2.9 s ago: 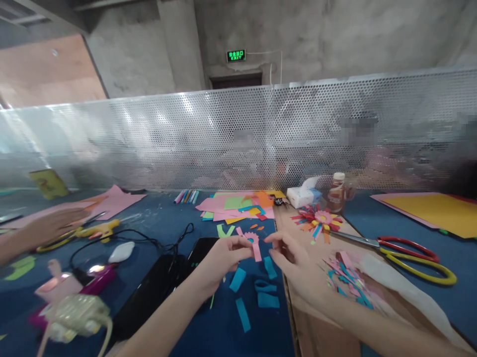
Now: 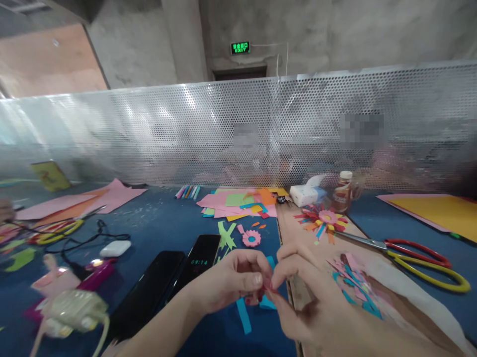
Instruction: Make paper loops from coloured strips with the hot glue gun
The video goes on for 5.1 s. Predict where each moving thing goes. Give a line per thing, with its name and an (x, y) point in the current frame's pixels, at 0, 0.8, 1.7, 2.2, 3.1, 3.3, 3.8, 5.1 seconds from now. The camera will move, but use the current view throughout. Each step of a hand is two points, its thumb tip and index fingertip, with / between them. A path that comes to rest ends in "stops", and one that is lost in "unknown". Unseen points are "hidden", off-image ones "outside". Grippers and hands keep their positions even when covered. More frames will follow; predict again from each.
pink paper strip loop: (268, 285) (267, 289) (266, 291) (266, 293) (267, 294) stops
left hand: (262, 278)/(267, 280) (261, 283)/(268, 281) (259, 287)/(266, 285) (259, 289)/(266, 284) stops
right hand: (277, 286)/(279, 290) (277, 293)/(279, 296) (278, 295)/(277, 296) (278, 298)/(279, 298) (279, 301)/(279, 303) (280, 300)/(280, 304) (282, 301)/(280, 304) (291, 300)/(281, 303)

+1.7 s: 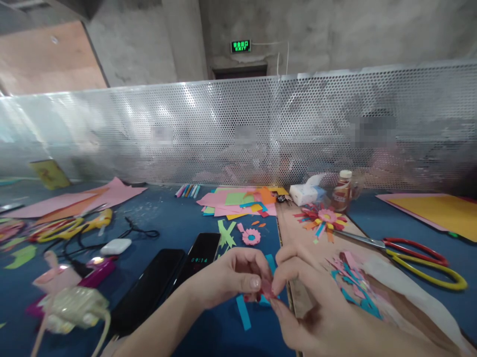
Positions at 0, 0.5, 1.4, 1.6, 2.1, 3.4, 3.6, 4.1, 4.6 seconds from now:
pink paper strip loop: (266, 288) (266, 289) (266, 291) (267, 291) (266, 293) (265, 293) (265, 292) (263, 284) (263, 264)
left hand: (259, 283)/(266, 282) (259, 285)/(266, 281) (259, 286)/(265, 282) (259, 285)/(266, 283) (259, 287)/(266, 282) (258, 287)/(266, 283) (259, 287)/(266, 282) (257, 278)/(260, 273) (262, 266)/(258, 259)
right hand: (278, 292)/(276, 292) (278, 294)/(278, 294) (278, 297)/(278, 298) (280, 296)/(279, 300) (281, 297)/(279, 299) (290, 296)/(281, 298) (289, 294)/(280, 298) (284, 286)/(275, 286) (265, 252)/(277, 272)

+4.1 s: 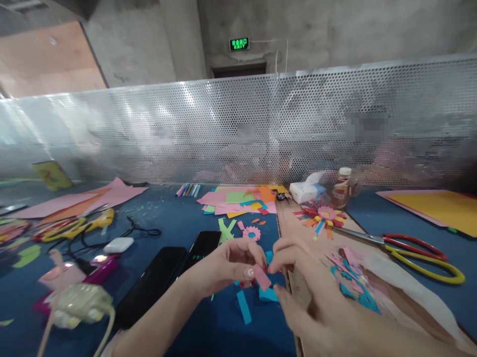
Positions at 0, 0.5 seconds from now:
pink paper strip loop: (262, 278) (263, 259)
left hand: (256, 271)/(259, 267) (261, 261)/(258, 254)
right hand: (283, 279)/(273, 279) (264, 247)/(276, 266)

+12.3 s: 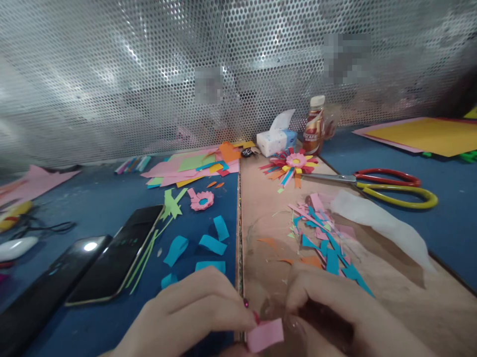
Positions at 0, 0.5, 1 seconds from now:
pink paper strip loop: hidden (264, 336) (261, 327)
right hand: (284, 316)/(286, 334) (282, 314)/(284, 336) (288, 308)/(286, 324)

